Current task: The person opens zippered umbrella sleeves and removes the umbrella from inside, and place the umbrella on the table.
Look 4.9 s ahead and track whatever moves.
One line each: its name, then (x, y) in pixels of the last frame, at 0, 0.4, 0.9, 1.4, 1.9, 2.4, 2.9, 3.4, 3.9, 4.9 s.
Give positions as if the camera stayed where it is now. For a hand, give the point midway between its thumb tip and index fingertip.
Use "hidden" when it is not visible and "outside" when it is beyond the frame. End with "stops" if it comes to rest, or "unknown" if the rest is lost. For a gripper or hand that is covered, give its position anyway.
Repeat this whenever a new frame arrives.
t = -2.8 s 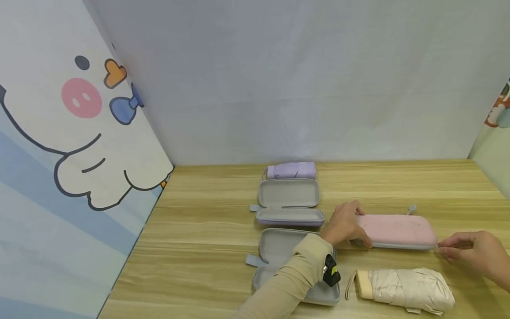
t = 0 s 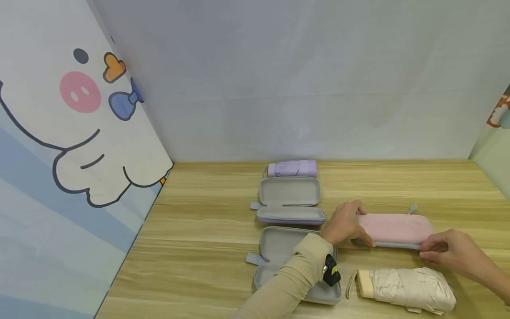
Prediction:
right hand: (408, 250) (405, 250) (400, 250) (396, 250) (390, 249) (386, 247) (381, 247) (380, 247) (381, 247) (375, 250)

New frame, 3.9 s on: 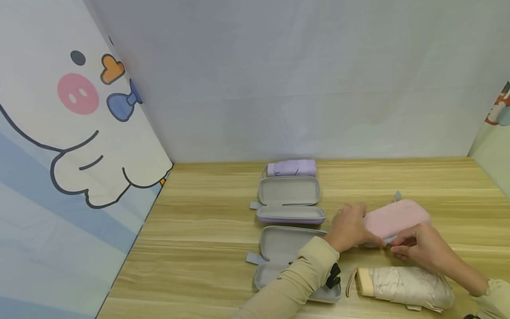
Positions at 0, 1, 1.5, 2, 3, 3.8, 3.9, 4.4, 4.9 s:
pink zippered umbrella case: (392, 222) (393, 221) (393, 221) (393, 219) (378, 216) (377, 218) stops
left hand: (364, 228) (367, 227) (367, 225) (373, 221) stops

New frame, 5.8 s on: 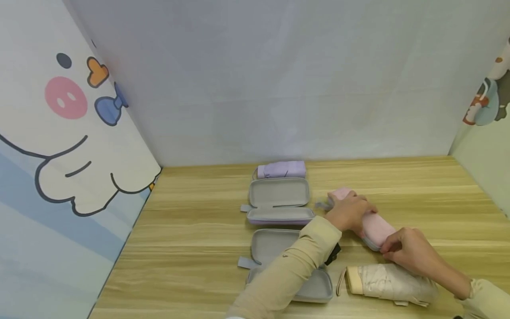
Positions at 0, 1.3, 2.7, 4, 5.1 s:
left hand: (361, 220) (352, 208) (344, 210) (341, 218) (341, 218)
right hand: (371, 251) (371, 246) (374, 239) (364, 231) (354, 231)

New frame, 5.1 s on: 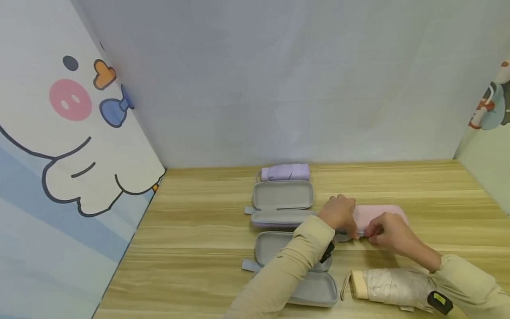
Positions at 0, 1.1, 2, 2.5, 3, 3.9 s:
pink zippered umbrella case: (369, 221) (371, 212) (379, 224) (378, 229) stops
left hand: (346, 222) (346, 208) (354, 230) (348, 241) (344, 242) (342, 240)
right hand: (358, 235) (362, 225) (382, 203) (373, 207) (370, 209) (379, 205)

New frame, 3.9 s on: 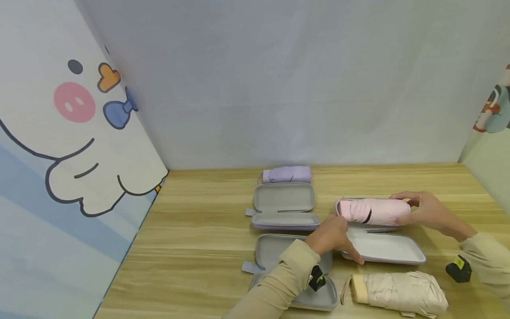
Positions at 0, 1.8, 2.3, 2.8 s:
folded pink umbrella: (374, 212) hidden hidden (451, 226)

